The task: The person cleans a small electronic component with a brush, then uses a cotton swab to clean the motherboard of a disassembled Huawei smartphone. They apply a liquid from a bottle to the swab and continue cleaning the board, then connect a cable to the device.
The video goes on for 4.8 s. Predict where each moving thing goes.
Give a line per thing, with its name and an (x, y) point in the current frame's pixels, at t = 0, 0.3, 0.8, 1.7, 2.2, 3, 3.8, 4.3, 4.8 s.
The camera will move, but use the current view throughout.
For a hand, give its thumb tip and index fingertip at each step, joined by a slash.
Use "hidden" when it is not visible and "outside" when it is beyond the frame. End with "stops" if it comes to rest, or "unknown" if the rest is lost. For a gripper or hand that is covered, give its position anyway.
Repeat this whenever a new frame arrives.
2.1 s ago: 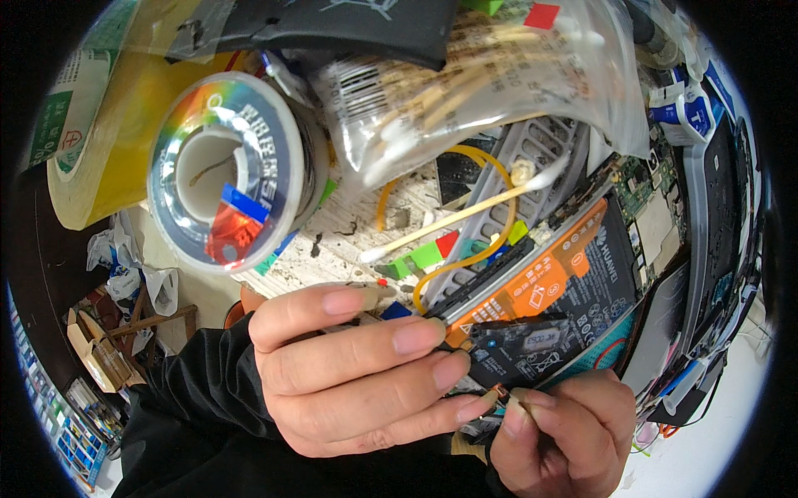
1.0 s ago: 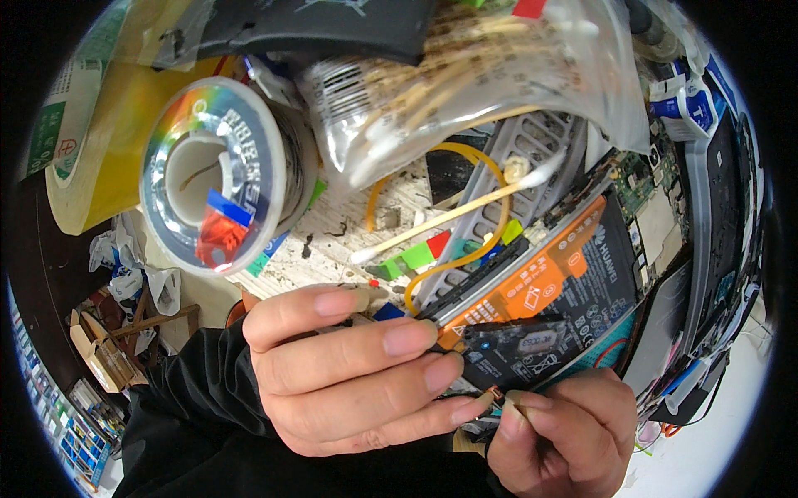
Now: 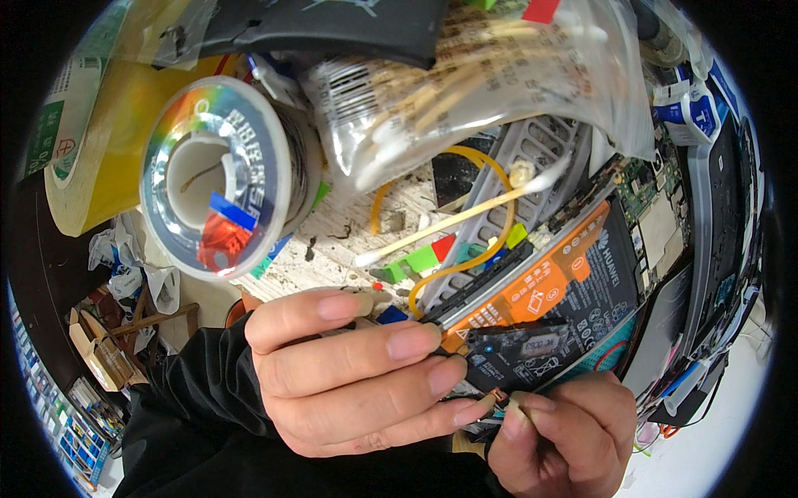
left hand: (440, 397)/(474, 418) (440, 397)/(471, 417) (444, 397)/(470, 416) (435, 399)/(459, 413) (430, 400)/(453, 413) (443, 397)/(471, 417) stops
right hand: (513, 371)/(564, 362) (503, 403)/(526, 412) (503, 395)/(525, 406) (505, 395)/(537, 403) (495, 403)/(520, 405) (499, 396)/(536, 402) (506, 397)/(535, 408) stops

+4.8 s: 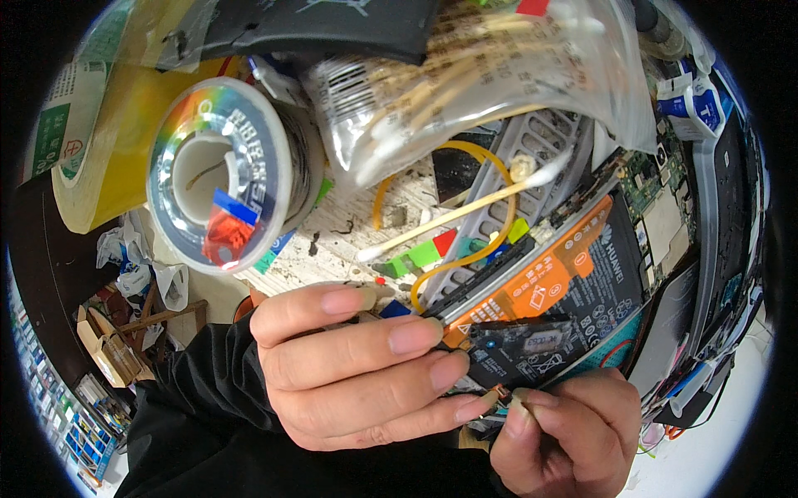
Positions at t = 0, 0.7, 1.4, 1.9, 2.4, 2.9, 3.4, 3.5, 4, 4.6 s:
disassembled Huawei smartphone: (567, 283) (568, 283) (563, 275) (567, 270) (568, 272) (570, 274) (571, 276) (572, 277) (577, 271) (577, 258)
double-edged razor blade: hidden hidden (522, 404) (518, 400) (515, 399) (512, 398) (514, 397) (515, 397) (518, 393) (538, 370)
left hand: (446, 390)/(475, 413) (446, 392)/(475, 410) (447, 387)/(465, 408) (445, 388)/(465, 406) (444, 387)/(462, 407) (443, 388)/(465, 405) (446, 389)/(467, 406) (447, 388)/(469, 406) (457, 385)/(480, 406) (454, 368)/(480, 397)
right hand: (508, 400)/(539, 404) (528, 356)/(587, 341) (511, 404)/(550, 406) (506, 400)/(551, 400) (503, 396)/(546, 399) (503, 398)/(547, 398) (511, 387)/(538, 397) (512, 386)/(540, 399) (517, 391)/(554, 379) (539, 388)/(558, 374)

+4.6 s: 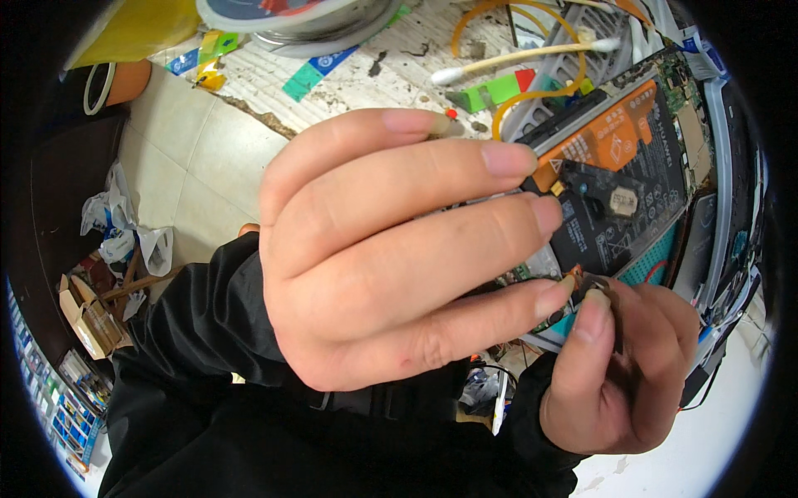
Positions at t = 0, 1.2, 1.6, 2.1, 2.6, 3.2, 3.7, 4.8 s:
disassembled Huawei smartphone: (611, 177) (587, 161) (583, 153) (583, 153) (583, 153) (583, 153) (583, 153) (604, 288)
small black speaker module: (606, 195) (606, 195) (606, 195) (606, 195) (606, 195) (606, 195) (606, 195) (595, 374)
double-edged razor blade: (589, 284) hidden hidden (640, 274) (631, 289) (641, 286) (632, 294) (632, 294)
left hand: (496, 283)/(540, 305) (454, 345)/(507, 326) (423, 374)/(458, 354) (402, 340)/(421, 347) (411, 329)/(432, 319) (412, 242)/(424, 282) (369, 200)/(402, 192) outside
right hand: (591, 304)/(614, 284) (637, 314)/(663, 294) (631, 308)/(655, 290) (625, 308)/(654, 283) (575, 348)/(651, 300) (528, 362)/(625, 301) (591, 406)/(655, 359) (611, 461)/(631, 319)

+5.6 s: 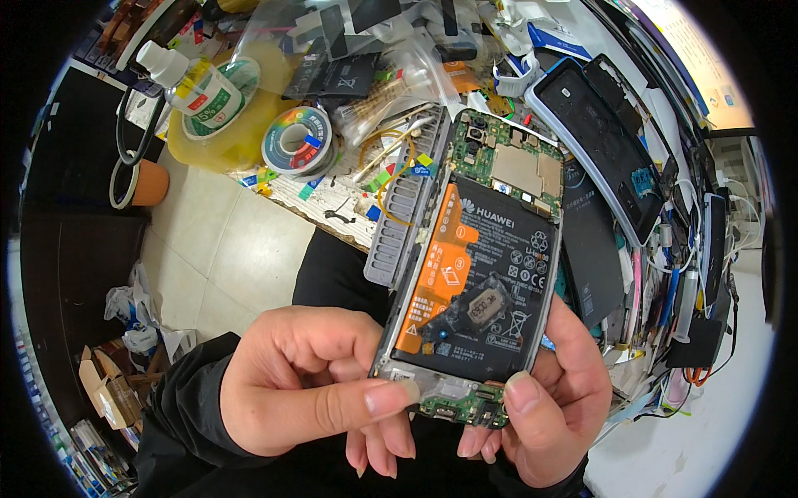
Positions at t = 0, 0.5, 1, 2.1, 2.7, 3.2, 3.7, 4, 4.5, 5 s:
disassembled Huawei smartphone: (480, 269) (480, 269) (479, 269) (376, 181) (358, 166) (407, 215) (451, 270) (446, 302) (396, 294) (395, 301)
small black speaker module: (474, 310) (473, 311) (472, 311) (366, 201) (350, 187) (408, 240) (455, 324) (450, 370) (514, 247) (489, 142)
right hand: (517, 375)/(522, 282) (512, 376)/(522, 283) (512, 376)/(521, 283) (649, 439)/(646, 429) (642, 391)/(641, 377) (640, 412)/(638, 404) (563, 424)/(585, 400) (459, 380)/(465, 351) (521, 276)/(527, 259) (514, 438)/(566, 356)

